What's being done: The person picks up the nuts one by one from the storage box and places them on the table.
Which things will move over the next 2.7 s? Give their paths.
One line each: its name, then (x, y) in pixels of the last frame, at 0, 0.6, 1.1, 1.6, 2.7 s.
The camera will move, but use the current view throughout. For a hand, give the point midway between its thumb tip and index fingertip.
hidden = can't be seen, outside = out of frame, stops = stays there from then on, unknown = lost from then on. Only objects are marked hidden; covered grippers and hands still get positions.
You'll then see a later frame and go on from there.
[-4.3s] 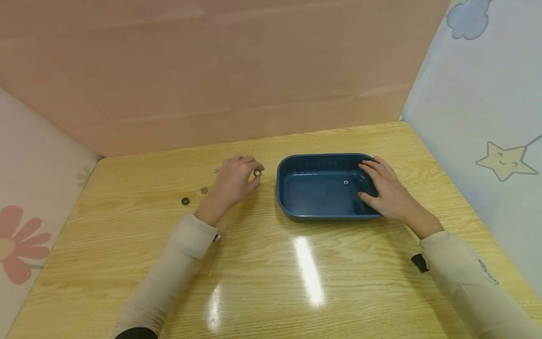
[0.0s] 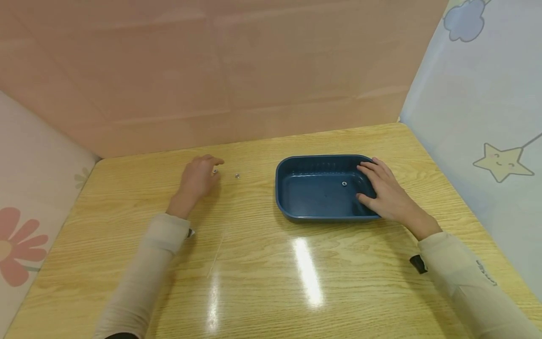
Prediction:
left hand: (222, 168) (241, 164) (249, 161) (265, 159) (309, 160)

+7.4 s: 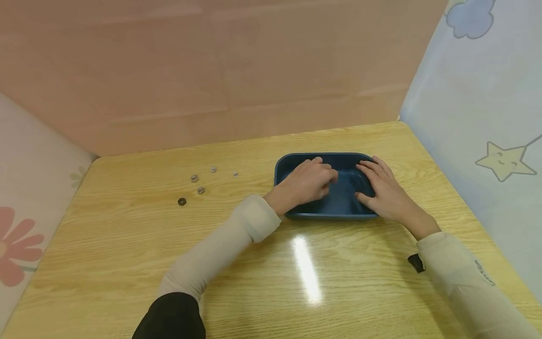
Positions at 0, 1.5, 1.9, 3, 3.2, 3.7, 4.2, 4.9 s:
small silver nut: hidden hidden (267, 175) (207, 177) (198, 179) (177, 184) (169, 192) (165, 197)
left hand: (337, 185) (291, 180) (272, 178) (211, 180) (199, 182) (181, 187) (172, 195) (169, 201)

